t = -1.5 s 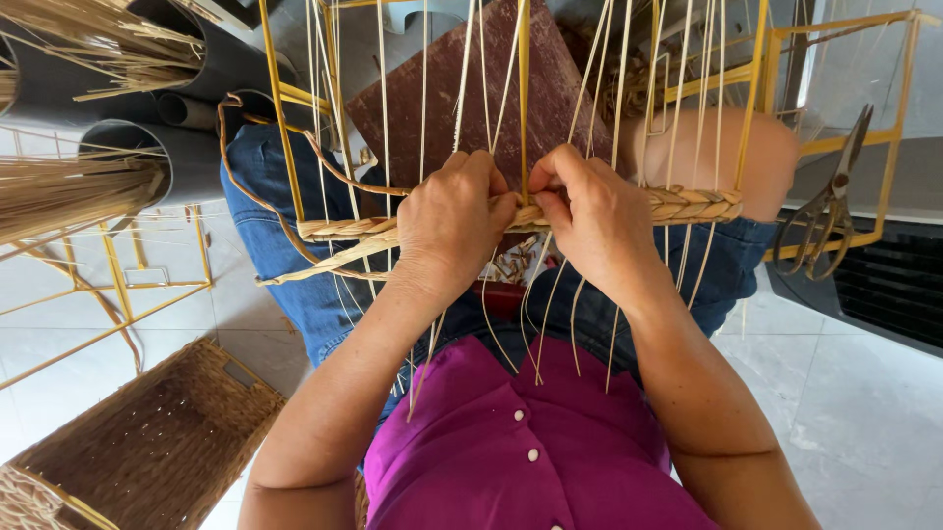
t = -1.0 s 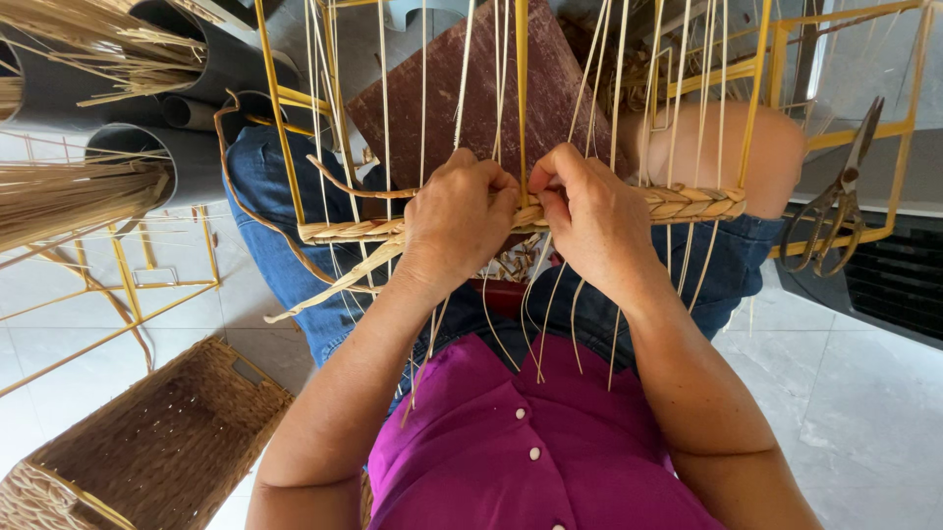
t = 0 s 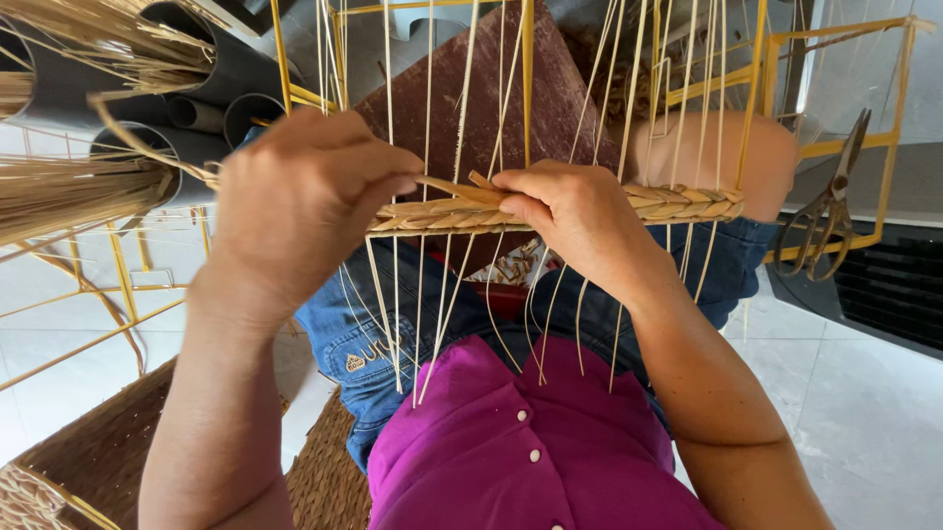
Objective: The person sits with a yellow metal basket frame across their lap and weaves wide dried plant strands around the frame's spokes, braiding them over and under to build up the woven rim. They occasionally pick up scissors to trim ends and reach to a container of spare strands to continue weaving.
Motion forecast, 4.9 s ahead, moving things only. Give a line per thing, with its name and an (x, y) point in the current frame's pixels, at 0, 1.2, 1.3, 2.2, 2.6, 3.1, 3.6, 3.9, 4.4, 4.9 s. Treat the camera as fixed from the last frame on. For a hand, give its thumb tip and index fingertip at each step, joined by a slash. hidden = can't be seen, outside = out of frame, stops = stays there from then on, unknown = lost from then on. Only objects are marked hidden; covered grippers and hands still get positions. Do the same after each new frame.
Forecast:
wide pale dried plant strand: (206, 177) (387, 275) (386, 273) (324, 244) (315, 223) (292, 174) (351, 122) (351, 112) (404, 78) (390, 107)
thin brown dried plant strand: hidden (376, 93) (331, 138) (270, 174) (271, 164) (254, 132) (263, 171) (262, 172) (263, 170) (270, 171)
left hand: (423, 174)/(410, 166) (64, 88)/(200, 50) (96, 127)/(129, 27) (477, 218)/(484, 198) (474, 217)/(465, 201) (438, 207)/(424, 204) (440, 221)/(443, 209) (430, 209)/(434, 190) (435, 173)/(427, 158) (447, 174)/(463, 163)
right hand: (504, 207)/(499, 181) (504, 183)/(505, 176) (494, 184)/(493, 175) (509, 185)/(505, 175) (518, 174)/(511, 158) (474, 215)/(469, 195) (480, 206)/(481, 203) (482, 205)/(484, 199) stops

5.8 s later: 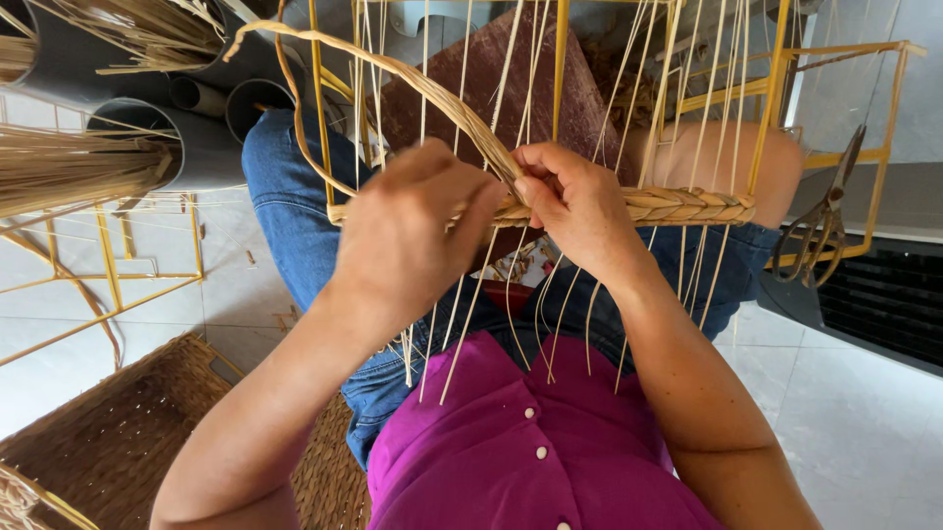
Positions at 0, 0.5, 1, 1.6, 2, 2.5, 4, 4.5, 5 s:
wide pale dried plant strand: (405, 72) (452, 58) (445, 68) (428, 60) (446, 62) (405, 124) (463, 212) (394, 211) (344, 41)
thin brown dried plant strand: (302, 140) (305, 145) (309, 140) (302, 135) (311, 139) (317, 146) (323, 144) (267, 143) (204, 143)
left hand: (485, 191)/(478, 190) (509, 137)/(505, 151) (505, 145)/(505, 166) (511, 158)/(500, 171) (475, 150)/(482, 161) (55, 100)/(73, 66) (444, 216)/(442, 211) (380, 228)/(351, 226) (474, 181)/(442, 201)
right hand: (520, 182)/(512, 160) (527, 177)/(528, 161) (530, 173)/(528, 164) (528, 175)/(527, 161) (529, 170)/(524, 157) (512, 182)/(506, 172) (486, 225)/(474, 187) (490, 216)/(476, 181) (478, 182)/(483, 170)

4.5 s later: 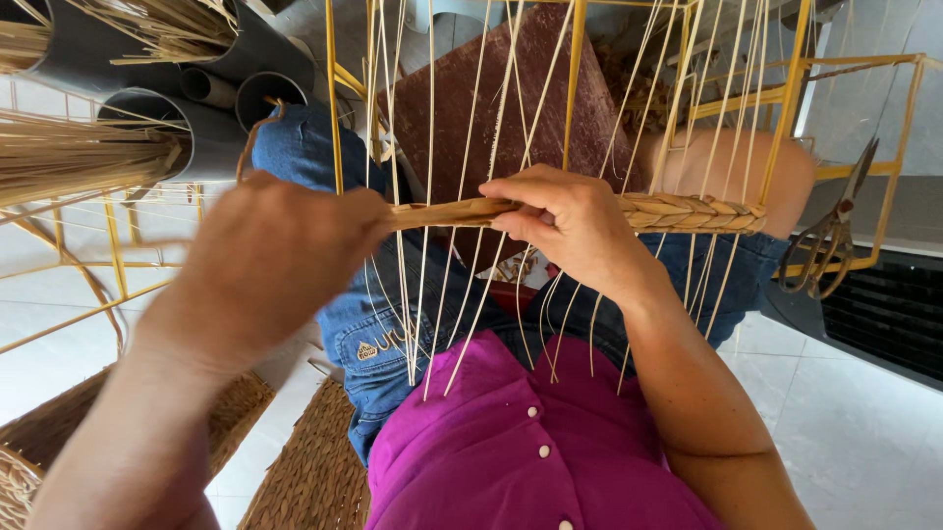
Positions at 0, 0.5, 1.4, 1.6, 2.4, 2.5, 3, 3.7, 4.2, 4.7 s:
yellow metal basket frame with spokes and braided rim: (569, 140) (562, 143) (558, 145) (550, 150) (550, 151) (556, 149) (553, 148) (559, 146) (557, 145) (544, 151)
wide pale dried plant strand: (405, 216) (360, 51) (367, 262) (290, 271) (246, 245) (209, 190) (340, 99) (412, 169) (405, 214) (282, 244)
thin brown dried plant strand: (284, 149) (225, 148) (346, 162) (330, 121) (268, 130) (260, 115) (284, 142) (281, 132) (279, 124) (245, 148)
left hand: (392, 232)/(363, 230) (484, 189)/(452, 208) (368, 192)/(288, 81) (435, 216)/(422, 184) (399, 205)/(403, 203) (382, 191)/(385, 193) (441, 177)/(449, 200) (265, 121)/(346, 48) (385, 212)/(377, 208) (398, 218)/(394, 222)
right hand: (497, 222)/(484, 188) (486, 188)/(491, 177) (478, 185)/(471, 187) (471, 196)/(472, 179) (465, 217)/(451, 184) (460, 216)/(450, 196) (461, 185)/(466, 174) (450, 184)/(452, 183) (452, 169)/(457, 163) (477, 153)/(474, 144)

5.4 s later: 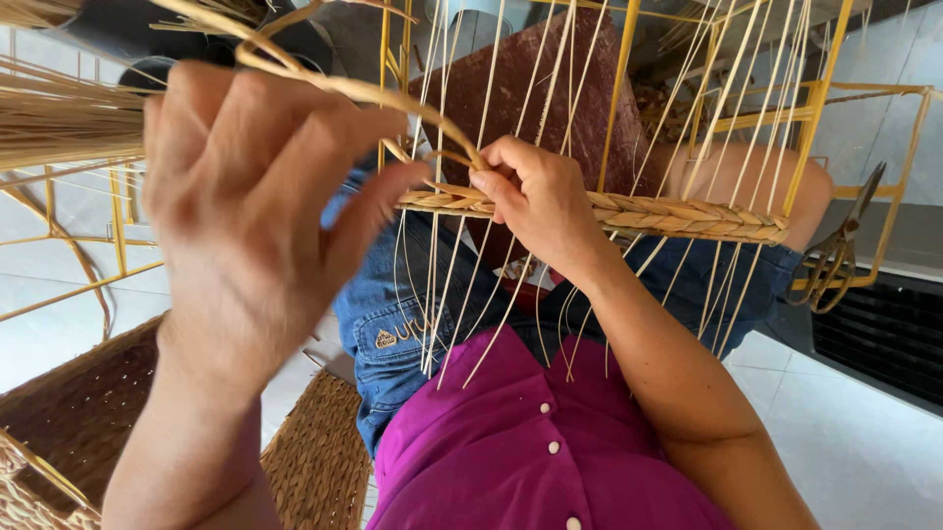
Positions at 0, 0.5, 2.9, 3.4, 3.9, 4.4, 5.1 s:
yellow metal basket frame with spokes and braided rim: (607, 144) (602, 138) (634, 110) stops
metal scissors: (846, 236) (846, 236) (846, 236) (846, 236) (846, 236) (846, 236) (863, 224)
wide pale dried plant strand: (368, 93) (422, 35) hidden hidden hidden (324, 219) (324, 219)
thin brown dried plant strand: (280, 56) (353, 48) hidden hidden hidden hidden hidden
long tan dried plant strand: hidden hidden outside outside outside (665, 407) (662, 429)
left hand: (421, 184)/(379, 162) (485, 106)/(486, 130) unknown
right hand: (474, 176)/(479, 172) (486, 165)/(482, 155) outside outside (737, 391)/(761, 403) (637, 416)/(628, 381) (835, 274)/(900, 252)

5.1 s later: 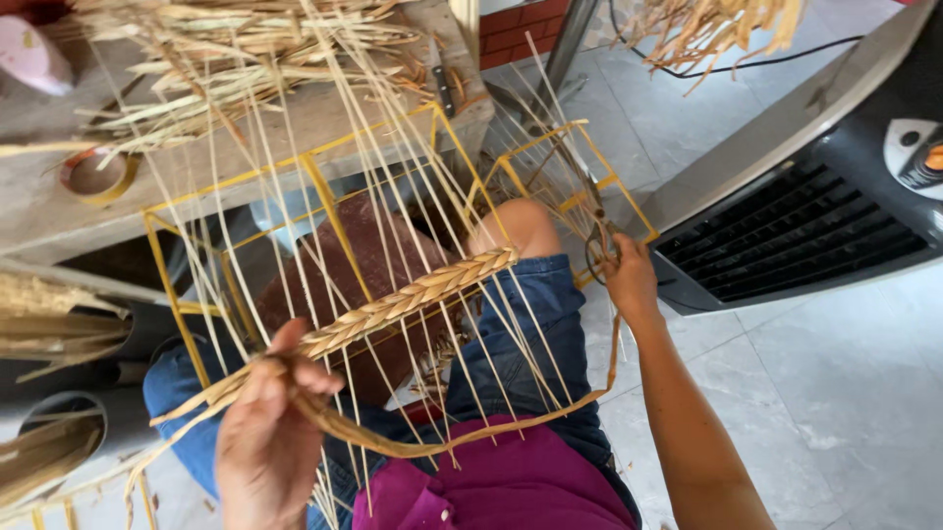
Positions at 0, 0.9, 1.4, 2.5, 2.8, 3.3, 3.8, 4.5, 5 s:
metal scissors: (597, 209) (484, 376) (447, 382) (512, 258) (504, 241) (611, 318) (564, 347) (598, 228) (584, 222)
long tan dried plant strand: (457, 439) (403, 455) (422, 468) (476, 453) (483, 449) (513, 414) (507, 420) (439, 430) (272, 442)
left hand: (269, 388)/(294, 351) (364, 363)/(365, 345) (395, 372)/(393, 348) (436, 370)/(436, 336) (494, 372)/(509, 357) (407, 360)/(414, 339) (477, 370)/(481, 351) (167, 402)/(233, 367) outside
right hand: (593, 250)/(609, 214) (478, 417)/(479, 329) (439, 439)/(444, 342) (569, 295)/(502, 297) (570, 271)/(496, 271) (596, 329)/(580, 291) (546, 398)/(544, 344) (583, 239)/(606, 203) (604, 222)/(613, 200)

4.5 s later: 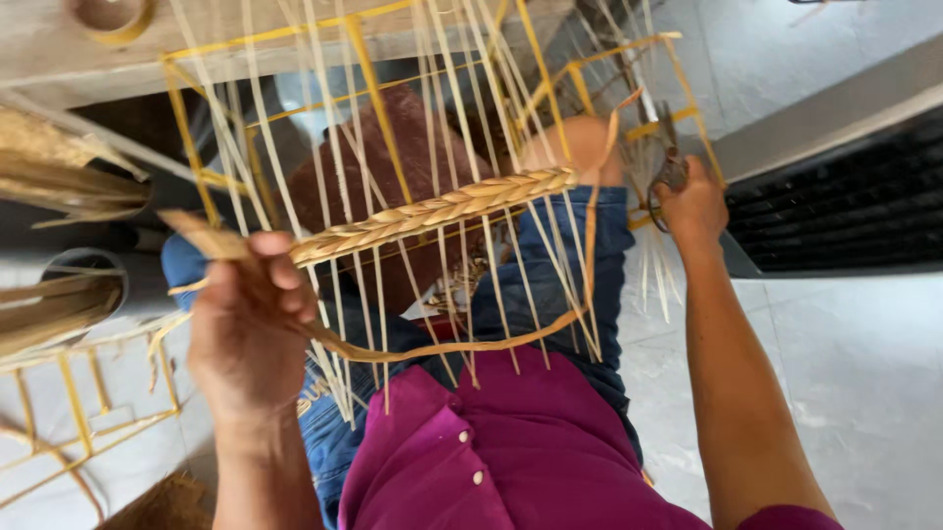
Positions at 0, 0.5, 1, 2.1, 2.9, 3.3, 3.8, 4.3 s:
wide pale dried plant strand: (169, 327) (169, 327) (169, 327) hidden (145, 346) (335, 270) (165, 331) (60, 209)
long tan dried plant strand: (479, 346) (305, 328) (478, 144) (83, 343) (64, 328) (95, 334) (73, 329) (47, 341)
left hand: (199, 268)/(268, 244) outside unknown
right hand: (648, 173)/(685, 135) (675, 157)/(693, 133) (504, 154)/(494, 138) (339, 239)/(336, 228) (297, 199)/(303, 204) (301, 204)/(306, 204) (307, 195)/(307, 197) (274, 239)/(278, 232)

